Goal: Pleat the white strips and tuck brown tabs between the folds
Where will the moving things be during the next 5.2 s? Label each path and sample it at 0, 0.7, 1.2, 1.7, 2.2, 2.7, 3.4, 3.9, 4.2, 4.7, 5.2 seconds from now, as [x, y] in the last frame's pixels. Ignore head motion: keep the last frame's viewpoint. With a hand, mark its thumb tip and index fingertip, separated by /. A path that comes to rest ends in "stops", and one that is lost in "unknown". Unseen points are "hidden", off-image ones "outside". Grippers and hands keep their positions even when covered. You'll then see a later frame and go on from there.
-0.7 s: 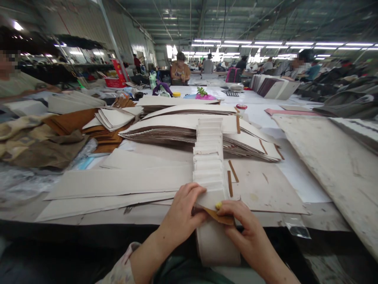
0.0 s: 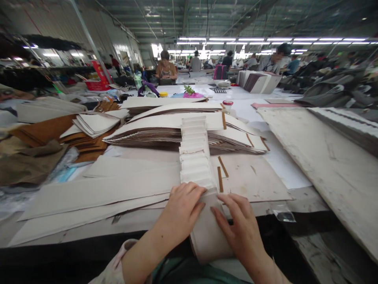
bundle of white strips with brown ends: [207, 225] [209, 228] [209, 228] [206, 226] [203, 227] [200, 226] [197, 227] [197, 228] [198, 227] [200, 227] [203, 226]
left hand: [202, 203]/[208, 194] [200, 205]/[217, 194] [204, 208]/[216, 196] [204, 208]/[213, 199] [196, 207]/[199, 201] [191, 209]/[191, 200] [187, 212]/[189, 204] [172, 197]/[175, 199] [182, 195]/[179, 201] [195, 197]/[200, 178] [202, 193]/[209, 189]
right hand: [217, 210]/[216, 195] [219, 212]/[211, 204] [218, 209]/[212, 204] [215, 207]/[211, 193] [214, 207]/[201, 194] [203, 209]/[199, 199] [201, 212]/[190, 203] [197, 216]/[190, 205] [198, 215]/[191, 204] [201, 218]/[194, 206] [202, 217]/[196, 210]

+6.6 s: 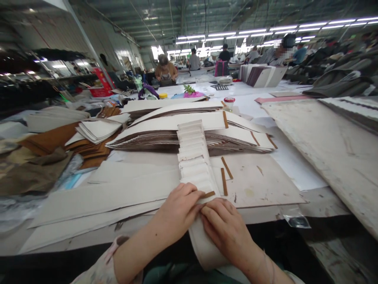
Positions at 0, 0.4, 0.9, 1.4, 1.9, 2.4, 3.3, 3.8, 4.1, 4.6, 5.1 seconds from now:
bundle of white strips with brown ends: [204, 234] [202, 233] [201, 233] [198, 234] [199, 233] [200, 235] [205, 231] [204, 231] [204, 230] [205, 228] [200, 226]
left hand: [201, 205]/[208, 197] [198, 211]/[202, 201] [193, 216]/[191, 204] [191, 218]/[189, 207] [183, 230]/[187, 210] [179, 196]/[178, 203] [199, 194]/[206, 177] [203, 190]/[211, 189] [206, 194]/[211, 192] [195, 196]/[203, 193] [191, 198]/[196, 199]
right hand: [206, 218]/[200, 216] [208, 210]/[202, 191] [206, 210]/[198, 198] [198, 213]/[188, 202] [198, 215]/[188, 206] [199, 217]/[189, 207] [200, 218]/[193, 206] [200, 216]/[196, 208] [201, 217]/[197, 209] [201, 212]/[197, 210] [196, 205]/[194, 190]

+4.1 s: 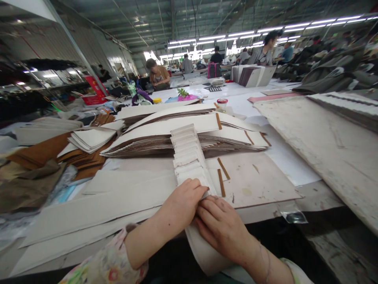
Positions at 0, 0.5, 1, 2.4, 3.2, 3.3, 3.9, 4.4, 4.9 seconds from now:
bundle of white strips with brown ends: [203, 234] [203, 232] [198, 231] [195, 230] [199, 230] [198, 230] [201, 229] [202, 228] [199, 226]
left hand: [203, 197]/[209, 194] [193, 200]/[200, 196] [188, 202]/[193, 203] [170, 220]/[182, 211] [183, 187]/[185, 185] [189, 187]/[192, 178] [194, 185]/[201, 182] [200, 188]/[205, 187] [192, 190]/[197, 187]
right hand: [199, 221]/[194, 213] [199, 216]/[194, 214] [193, 209]/[190, 193] [190, 211]/[182, 204] [192, 211]/[185, 205] [192, 211]/[186, 205] [194, 210]/[192, 208] [195, 209]/[193, 206] [199, 203]/[193, 193]

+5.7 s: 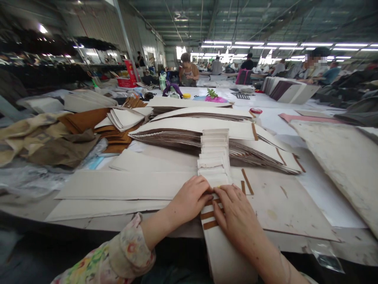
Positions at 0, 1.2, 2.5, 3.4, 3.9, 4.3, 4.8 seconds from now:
left hand: [211, 197]/[211, 197] [195, 193]/[199, 195] [201, 177]/[198, 179] [202, 176]/[197, 183] [202, 174]/[198, 180] [202, 174]/[198, 178] [205, 180]/[202, 181]
right hand: [216, 202]/[213, 192] [215, 204]/[204, 193] [217, 203]/[208, 195] [217, 203]/[210, 197] [218, 204]/[211, 199] stops

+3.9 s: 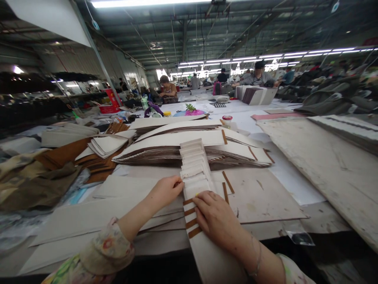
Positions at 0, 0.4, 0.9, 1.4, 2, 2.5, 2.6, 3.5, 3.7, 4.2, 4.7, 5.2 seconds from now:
left hand: [183, 185]/[181, 191] [184, 185]/[182, 189] [186, 190]/[184, 191] [200, 187]/[199, 172] [199, 191]/[202, 189] [199, 193]/[204, 188] [200, 192]/[204, 188] [203, 197]/[208, 194] [200, 194]/[206, 192] [197, 197]/[201, 197] [191, 201]/[193, 196] [191, 199]/[195, 196]
right hand: [199, 210]/[192, 206] [199, 210]/[192, 206] [199, 210]/[193, 208] [197, 213]/[192, 210] [198, 213]/[191, 204] [199, 219]/[192, 211] [199, 219]/[192, 211] [201, 217]/[194, 215] [201, 217]/[192, 212] stops

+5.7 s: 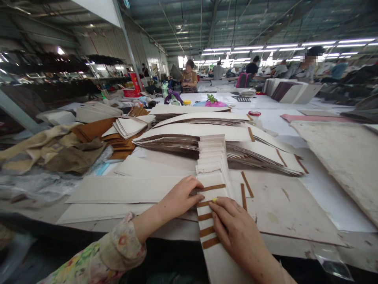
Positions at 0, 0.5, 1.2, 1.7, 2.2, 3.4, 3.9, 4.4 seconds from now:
bundle of white strips with brown ends: [217, 238] [217, 238] [217, 239] [219, 239] [220, 238] [162, 262] [146, 208] [136, 174]
fanned stack of plain white strips: [213, 165] [213, 165] [213, 165] [213, 165] [213, 165] [219, 203] [210, 224] [275, 222]
left hand: [203, 197]/[204, 191] [189, 200]/[199, 193] [204, 185]/[197, 189] [207, 211]/[207, 192] [208, 248]/[196, 201] [135, 264]/[145, 228] unknown
right hand: [217, 216]/[208, 206] [217, 216]/[208, 206] [217, 217]/[209, 207] [218, 216]/[209, 207] [218, 186]/[218, 189] [220, 202]/[231, 178] [222, 206]/[229, 177] [306, 257]/[288, 221]

